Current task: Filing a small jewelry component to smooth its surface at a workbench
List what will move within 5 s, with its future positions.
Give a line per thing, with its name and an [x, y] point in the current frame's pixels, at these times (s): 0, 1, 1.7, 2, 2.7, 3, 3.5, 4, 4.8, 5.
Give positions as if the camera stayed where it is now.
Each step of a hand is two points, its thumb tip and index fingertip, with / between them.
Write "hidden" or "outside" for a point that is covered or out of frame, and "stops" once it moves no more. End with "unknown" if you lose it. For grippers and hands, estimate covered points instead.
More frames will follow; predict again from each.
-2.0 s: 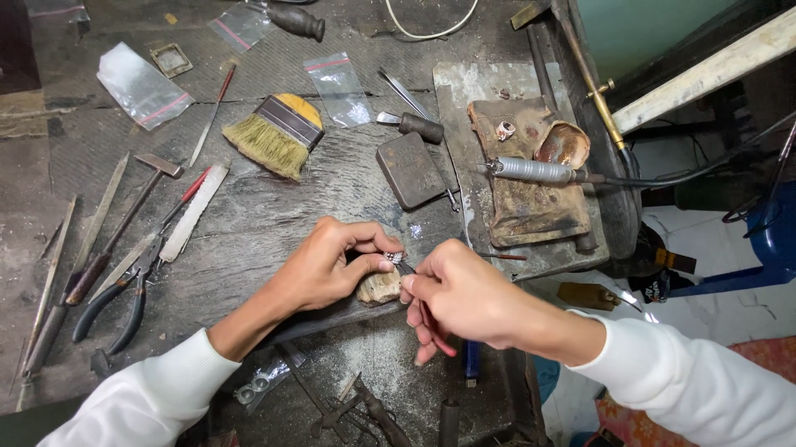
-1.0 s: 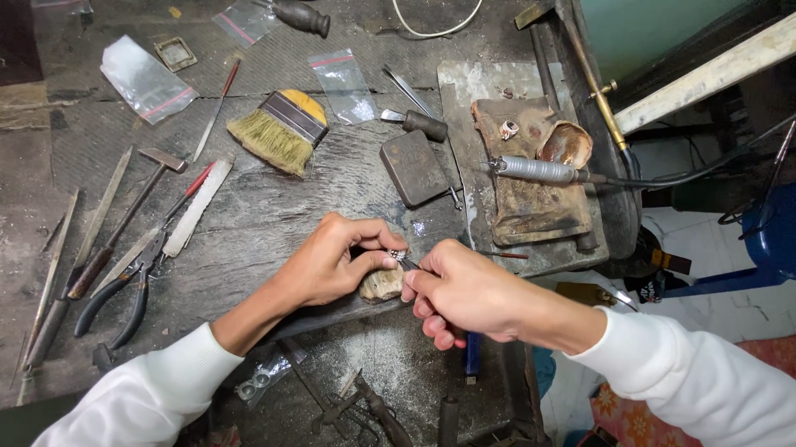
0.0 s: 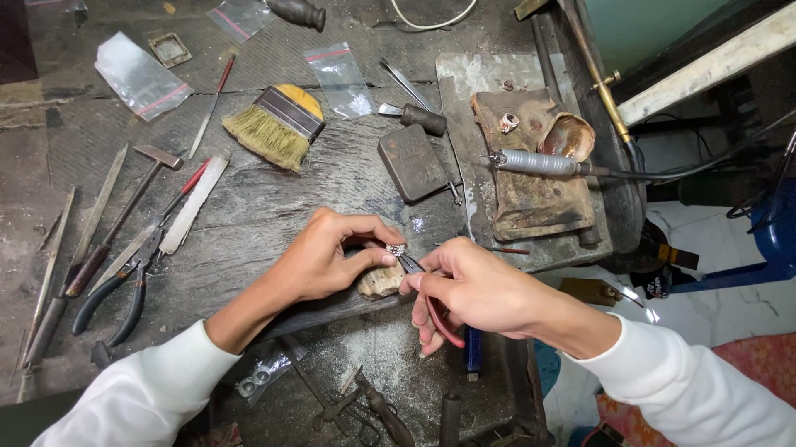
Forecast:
small silver ring: [396, 250] [394, 252] [395, 252] [395, 252] [392, 231] [401, 238] [402, 247] stops
red-handled pliers: [430, 298] [425, 297] [428, 291] [431, 301] [483, 317] [476, 319] [471, 320] [459, 285] [448, 275] [445, 272]
left hand: [394, 257]/[400, 244] [394, 257]/[398, 250] [394, 257]/[396, 250] [395, 257]/[401, 247] [397, 247]/[412, 218] [401, 247]/[412, 232] [399, 251]/[411, 238] [400, 255]/[413, 248] [403, 257]/[411, 247] [402, 258]/[405, 245]
right hand: [410, 282]/[406, 311] [403, 276]/[406, 309] [404, 273]/[405, 304] [407, 282]/[409, 317] [467, 326]/[445, 289] [461, 327]/[437, 293] [459, 337]/[437, 295] [443, 273]/[456, 300] [437, 271]/[441, 302] [436, 270]/[443, 303]

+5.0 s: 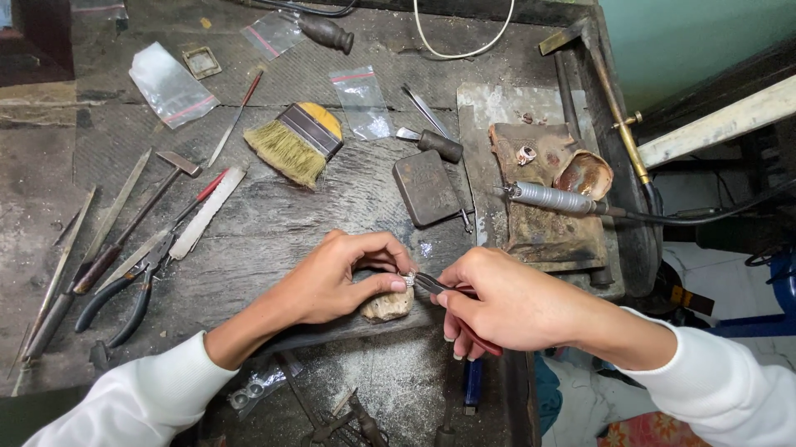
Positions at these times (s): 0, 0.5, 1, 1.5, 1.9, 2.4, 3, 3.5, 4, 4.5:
left hand: [407, 285]/[412, 271] [411, 281]/[407, 281] [410, 284]/[404, 285] [409, 284]/[407, 286] [408, 283]/[404, 286] [409, 287]/[415, 274] [409, 285]/[404, 280] stops

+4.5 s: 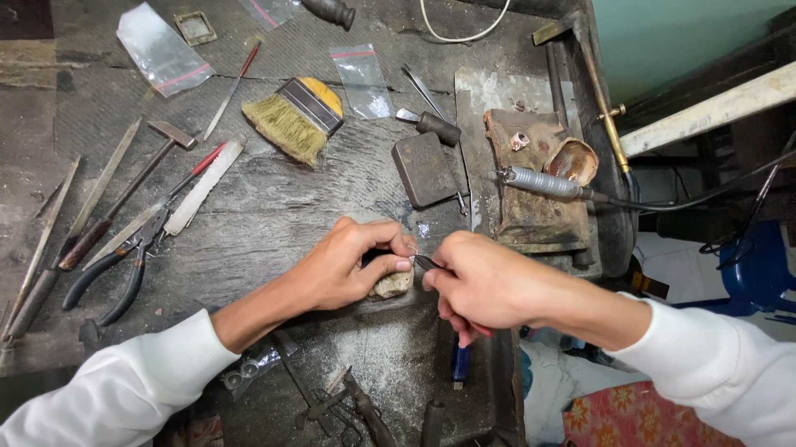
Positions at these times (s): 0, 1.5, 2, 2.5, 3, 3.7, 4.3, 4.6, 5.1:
red-handled pliers: [442, 278] [456, 289] [453, 283] [450, 286] [447, 287] [430, 278] [436, 278] [437, 279] [465, 285]
left hand: [412, 264]/[407, 262] [406, 265]/[418, 250] [414, 266]/[425, 243] [411, 266]/[417, 261] [414, 266]/[413, 266] [413, 267]/[411, 270] [412, 269]/[413, 265] [412, 270]/[414, 266] [411, 263]/[418, 259]
right hand: [434, 277]/[438, 311] [450, 276]/[453, 317] [448, 282]/[447, 317] [443, 283]/[444, 319] [433, 284]/[444, 321] [424, 294]/[443, 325] [438, 275]/[450, 310] [436, 275]/[451, 311] [449, 284]/[458, 320]

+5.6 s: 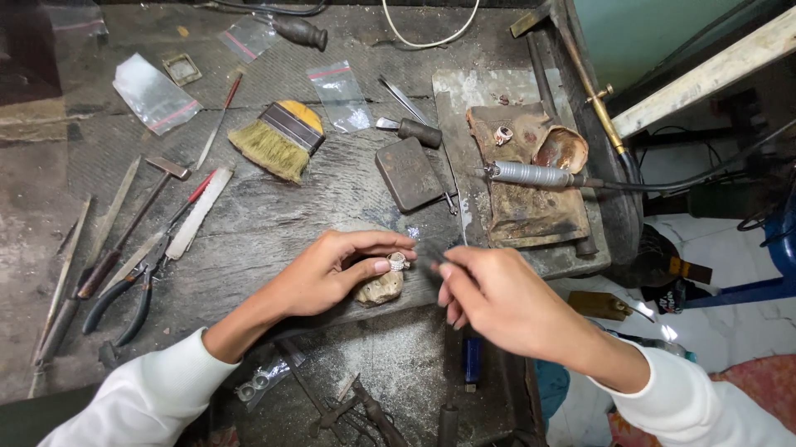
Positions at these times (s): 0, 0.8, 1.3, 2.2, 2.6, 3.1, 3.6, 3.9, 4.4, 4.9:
small silver ring: [398, 261] [386, 254] [387, 277] [404, 296] [402, 296] [395, 299] [377, 291] [346, 273] [335, 279] [335, 279]
red-handled pliers: [458, 276] [390, 135] [399, 134] stops
long flat metal file with dark handle: [92, 255] [92, 255] [92, 255] [92, 255] [92, 255] [92, 255] [92, 255] [92, 255] [92, 255] [105, 218]
left hand: [389, 265]/[414, 244] [388, 266]/[388, 249] [392, 278]/[392, 269] [392, 300]/[400, 276] [389, 300]/[394, 272] [396, 308]/[393, 278] [392, 302]/[379, 278] [358, 282]/[348, 256] [99, 223]/[94, 206] [115, 188]/[71, 177]
right hand: [443, 268]/[436, 302] [385, 139]/[366, 128] [424, 228]/[418, 223] [403, 309]/[417, 294] [405, 304]/[415, 293] [405, 308]/[406, 296] [426, 292]/[429, 282] [478, 283]/[479, 281] [447, 351]/[446, 341] [424, 358]/[421, 356]

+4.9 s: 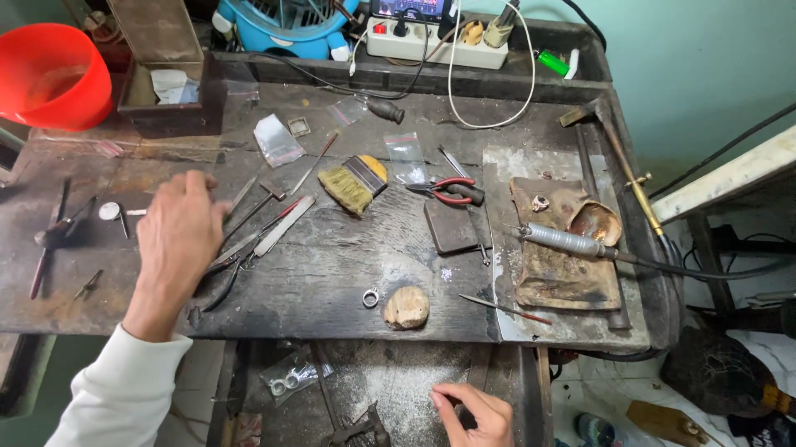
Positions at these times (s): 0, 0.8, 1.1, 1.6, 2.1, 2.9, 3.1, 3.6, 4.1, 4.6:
small silver ring: [371, 298] [371, 298] [371, 298] [412, 300] [412, 297] [427, 304] stops
long flat metal file with dark handle: [224, 216] [361, 349] [452, 362] [483, 370] [480, 365] [462, 347] [458, 339] [448, 318] [438, 295] [438, 294]
left hand: [233, 200]/[209, 189] [352, 338]/[362, 339] [371, 318]/[368, 287] [409, 299]/[412, 294] [410, 296]/[407, 269] [430, 311]/[434, 299] [426, 309]/[421, 299] [424, 311]/[434, 302] stops
right hand: [434, 392]/[432, 391] [389, 430]/[404, 379] [449, 401]/[448, 372] [482, 399]/[504, 365] [480, 395]/[498, 368] [477, 376]/[474, 359] [474, 371]/[465, 353] [461, 349]/[454, 330] [453, 330]/[445, 307] [450, 333]/[445, 308]

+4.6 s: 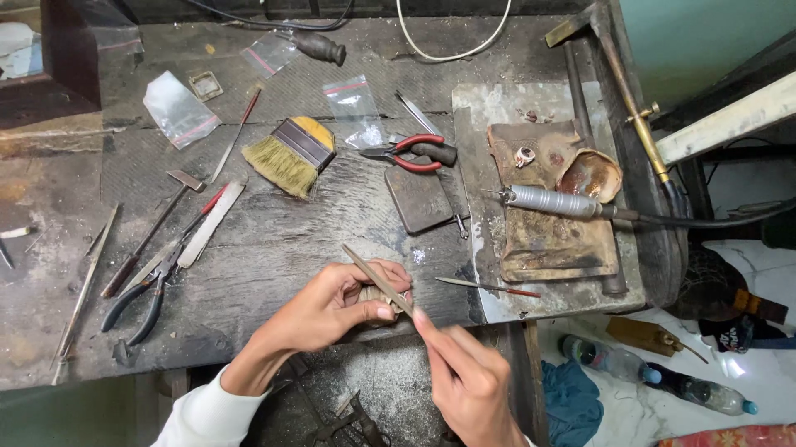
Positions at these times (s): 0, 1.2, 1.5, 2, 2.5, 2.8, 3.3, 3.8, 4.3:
long flat metal file with dark handle: [404, 305] [412, 316] [398, 294] [418, 324] [414, 311] [422, 327] [407, 300] [397, 292] [420, 329]
right hand: [427, 334]/[417, 311] [432, 346]/[424, 321] [423, 325]/[411, 301] [437, 353]/[429, 329] [432, 343]/[428, 315] [444, 356]/[433, 336] [427, 331]/[419, 307] [418, 329]/[410, 305] [439, 359]/[430, 340]

